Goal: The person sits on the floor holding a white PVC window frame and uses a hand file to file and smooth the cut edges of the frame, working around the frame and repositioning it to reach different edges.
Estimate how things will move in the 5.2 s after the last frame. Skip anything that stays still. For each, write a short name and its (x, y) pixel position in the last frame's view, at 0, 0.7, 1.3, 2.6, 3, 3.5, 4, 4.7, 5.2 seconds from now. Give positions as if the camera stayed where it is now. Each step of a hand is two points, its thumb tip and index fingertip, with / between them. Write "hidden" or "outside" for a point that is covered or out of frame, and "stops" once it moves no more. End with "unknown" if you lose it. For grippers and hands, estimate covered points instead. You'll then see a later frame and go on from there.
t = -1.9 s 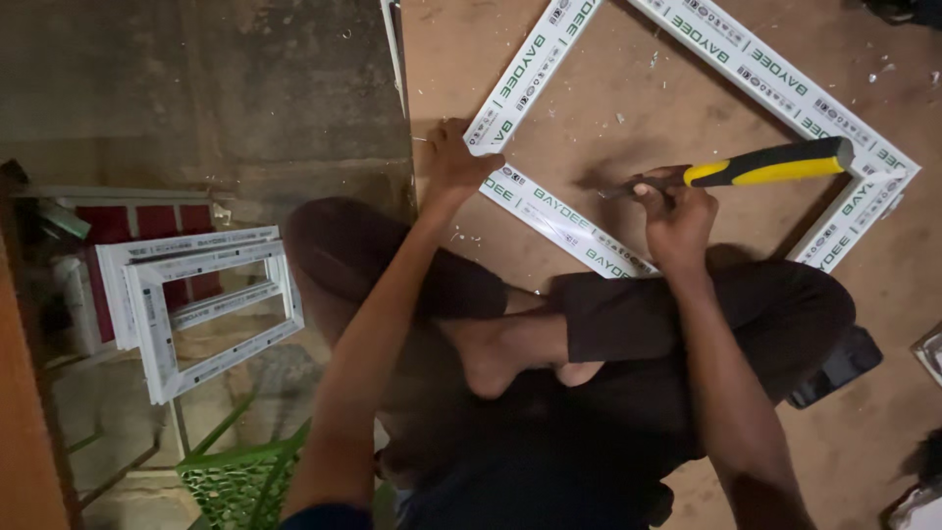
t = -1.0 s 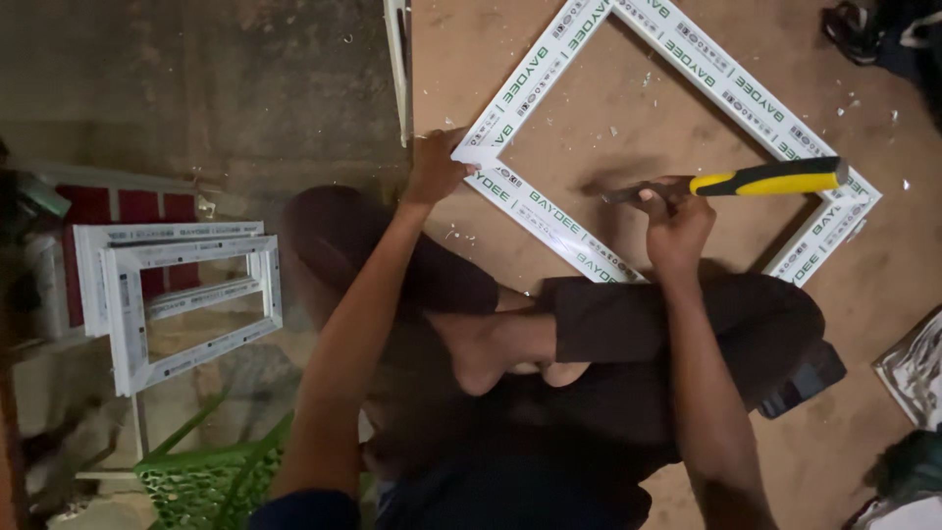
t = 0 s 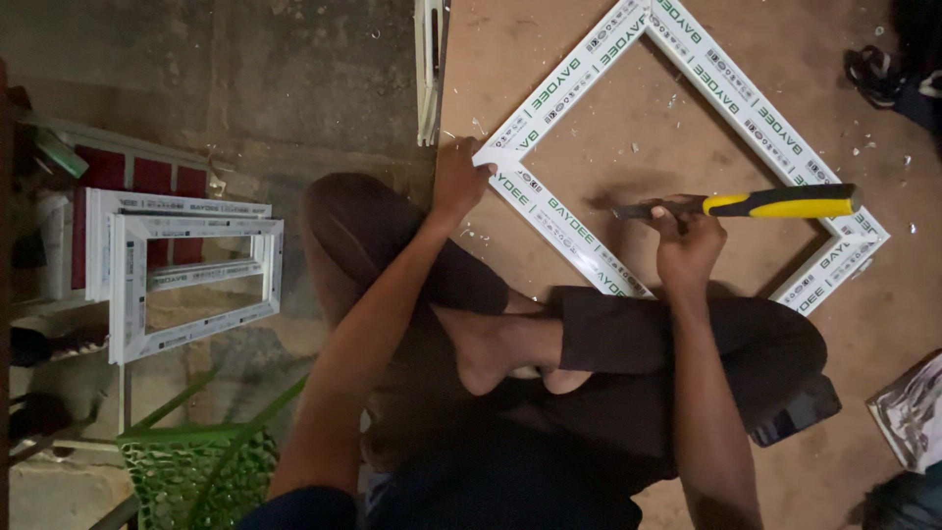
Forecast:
white PVC window frame with green lettering: (680, 184) (675, 187) (695, 156) (669, 64) (674, 128) (685, 127) (690, 120) stops
chisel-like file with yellow and black handle: (736, 205) (735, 193) (694, 256) (648, 229) (672, 166) (709, 41) (705, 35) (711, 26) (713, 33)
left hand: (496, 163)/(486, 144) (517, 178)/(511, 197) (601, 170)/(536, 140) (575, 70)/(541, 11) (582, 114)/(572, 47) outside outside outside (693, 2)/outside
right hand: (657, 209)/(663, 202) (657, 197)/(669, 187) (665, 226)/(677, 209) (695, 257)/(645, 223) (663, 229)/(682, 185) (717, 62)/(703, 80) (716, 51)/(710, 76) (720, 51)/(720, 64) (723, 50)/(724, 59)

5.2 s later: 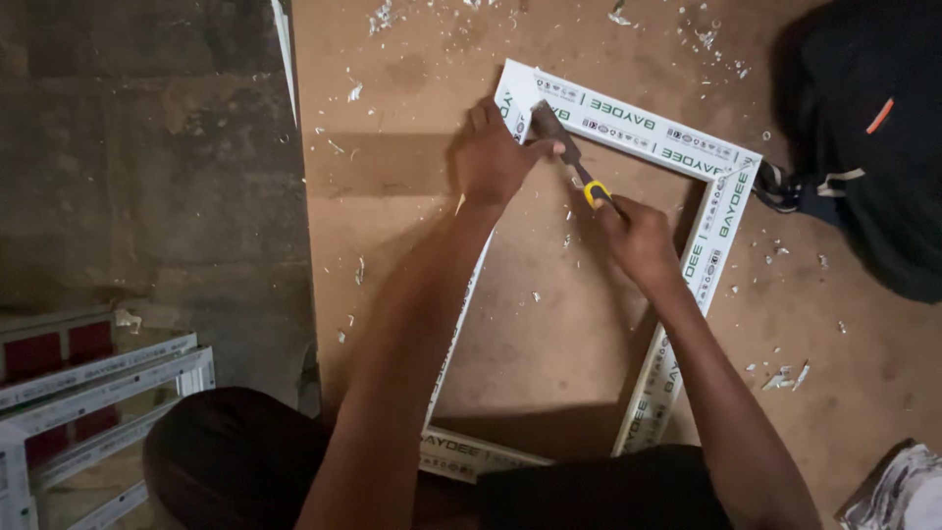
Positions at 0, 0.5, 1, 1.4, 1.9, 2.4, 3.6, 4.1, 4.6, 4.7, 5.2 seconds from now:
chisel-like file with yellow and black handle: (587, 183) (581, 173) (576, 164) (579, 165) (579, 167) (577, 173) (560, 158) (554, 162) (583, 190) (585, 190) (594, 186)
left hand: (561, 151)/(492, 104) (557, 146)/(494, 108) (559, 141)/(493, 106) (553, 149)/(497, 105) (551, 154)/(496, 112) (552, 153)/(496, 112) (538, 142)/(497, 117) (531, 136)/(490, 114) (533, 130)/(488, 105) (530, 124)/(490, 102) (495, 74)/(485, 102)
right hand: (600, 202)/(606, 203) (597, 193)/(600, 197) (593, 189)/(595, 200) (591, 179)/(597, 190) (597, 188)/(595, 206) (589, 186)/(593, 199) (570, 173)/(573, 205) (561, 172)/(561, 203) (589, 223)/(609, 219) (591, 224)/(618, 214) (607, 220)/(612, 186)

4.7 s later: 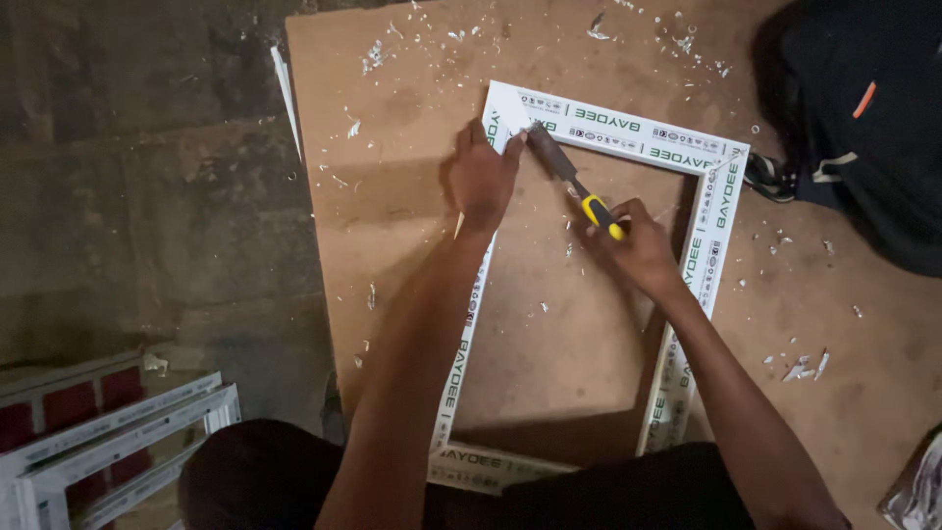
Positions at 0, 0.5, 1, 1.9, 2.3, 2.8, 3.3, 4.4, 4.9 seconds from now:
chisel-like file with yellow and black handle: (581, 194) (590, 190) (576, 190) (574, 184) (581, 196) (570, 196) (568, 195) (561, 191) (557, 187)
left hand: (522, 137)/(481, 120) (484, 93)/(478, 120) (473, 96)/(478, 114) (475, 101)/(479, 118) (474, 97)/(479, 119) (476, 99)/(481, 115) (471, 99)/(473, 118) (473, 117)/(476, 127) (481, 120)/(478, 124)
right hand: (591, 227)/(618, 215) (605, 221)/(608, 188) (591, 223)/(589, 190) (590, 223)/(585, 190) (597, 228)/(597, 197) (591, 227)/(584, 195) (584, 230)/(580, 195) (575, 222)/(573, 193) (570, 216)/(566, 182)

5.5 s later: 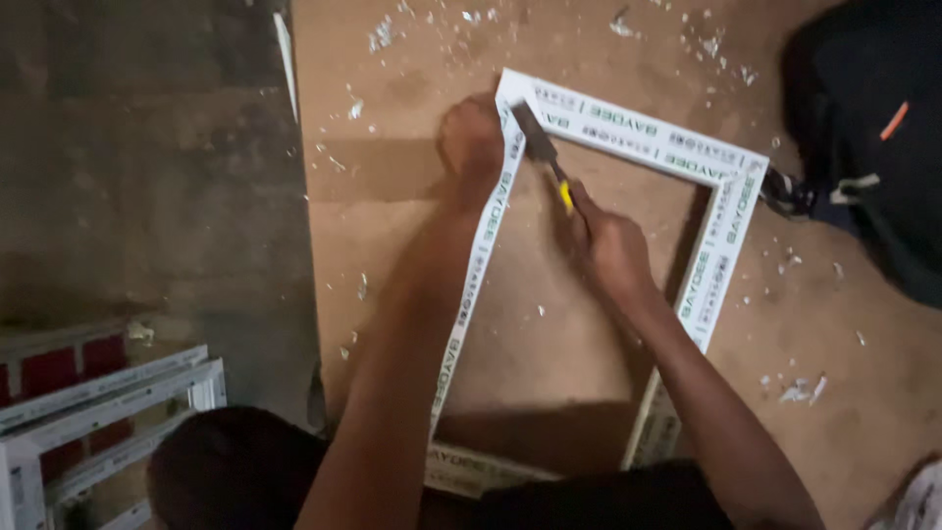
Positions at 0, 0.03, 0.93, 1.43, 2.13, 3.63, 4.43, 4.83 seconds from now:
white PVC window frame with green lettering: (583, 287) (582, 285) (572, 295) (563, 298) (561, 254) (575, 363) (573, 351) (576, 345)
chisel-like file with yellow and black handle: (562, 181) (559, 176) (672, 305) (736, 356) (789, 419) (576, 377) (613, 256) (547, 124)
left hand: (501, 108)/(495, 110) (499, 105)/(494, 112) (501, 49)/(493, 56) (458, 325)/(416, 286) (480, 329)/(423, 340) (491, 376)/(485, 340) (471, 303)/(450, 249) (456, 287)/(449, 238)
right hand: (574, 209)/(570, 172) (573, 207)/(569, 169) (682, 336)/(670, 353) (717, 385)/(701, 393) (773, 451)/(745, 440) (611, 418)/(616, 392) (525, 255)/(525, 257) (469, 150)/(476, 148)

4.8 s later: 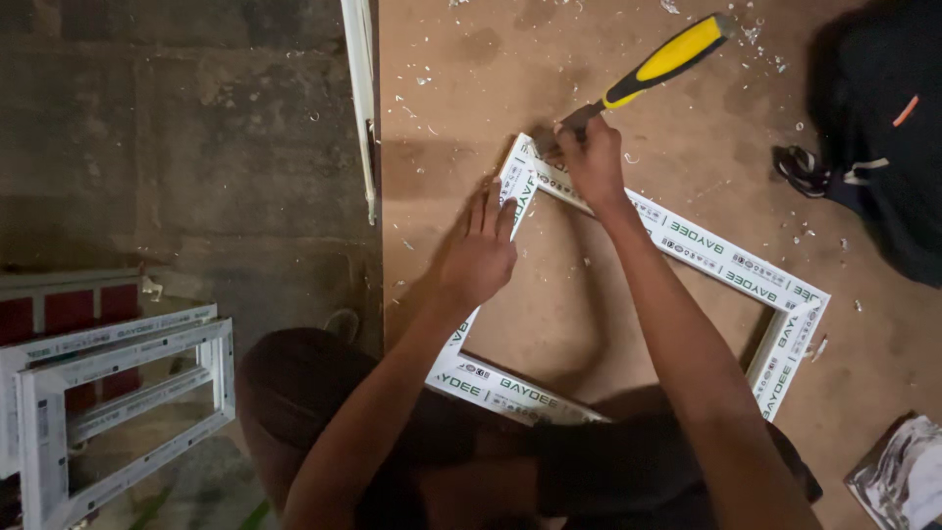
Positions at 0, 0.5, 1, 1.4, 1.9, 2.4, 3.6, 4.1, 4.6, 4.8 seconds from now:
white PVC window frame with green lettering: (621, 302) (643, 330) (635, 339) (645, 332) (645, 332) (645, 332) (637, 319) (635, 315) stops
chisel-like file with yellow and black handle: (626, 91) (657, 262) (647, 224) (649, 161) (657, 156) (647, 135) (619, 123) (626, 116) (602, 91) (594, 90)
left hand: (509, 247)/(507, 200) (512, 237)/(510, 178) (499, 258)/(494, 209) (493, 218)/(470, 185) (588, 265)/(502, 130) (441, 510)/(273, 481) (520, 242)/(488, 189) stops
right hand: (550, 111)/(554, 111) (574, 252)/(571, 247) (579, 225)/(574, 213) (578, 144)/(578, 138) (587, 126)/(590, 115) (572, 137)/(570, 128) (560, 154)/(565, 152) (550, 142)/(550, 138) (533, 116)/(534, 105) (532, 119)/(533, 113)

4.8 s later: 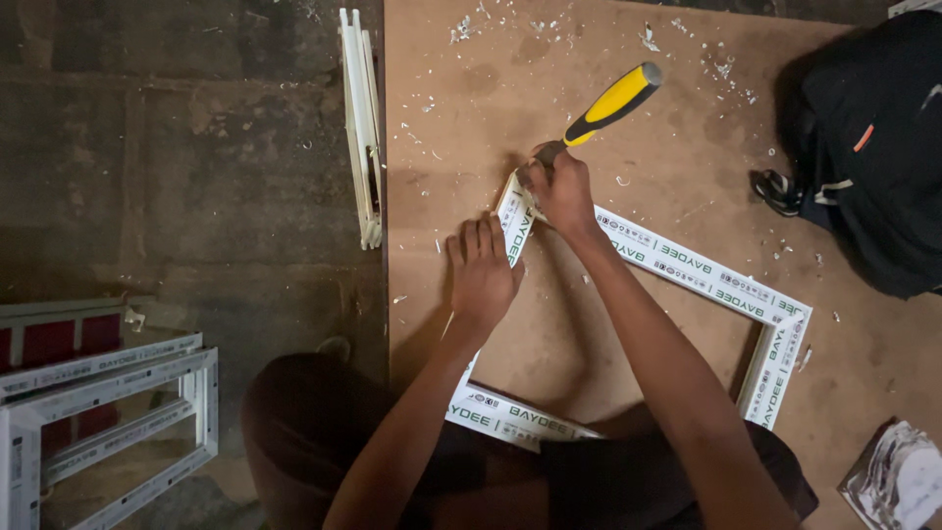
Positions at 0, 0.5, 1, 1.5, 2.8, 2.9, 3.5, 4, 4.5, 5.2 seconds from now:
chisel-like file with yellow and black handle: (584, 128) (597, 167) (716, 309) (704, 307) (708, 304) (709, 304) (706, 303) (700, 302) stops
left hand: (519, 261)/(489, 215) (517, 258)/(488, 213) (515, 224)/(503, 184) (518, 204)/(511, 157) (520, 199)/(508, 158) (523, 204)/(507, 160) (496, 170)/(506, 155) (515, 176)/(503, 163) (515, 173)/(504, 162) (502, 157)/(506, 154)
right hand: (529, 154)/(529, 148) (539, 190)/(541, 185) (638, 323)/(639, 313) (631, 322)/(627, 315) stops

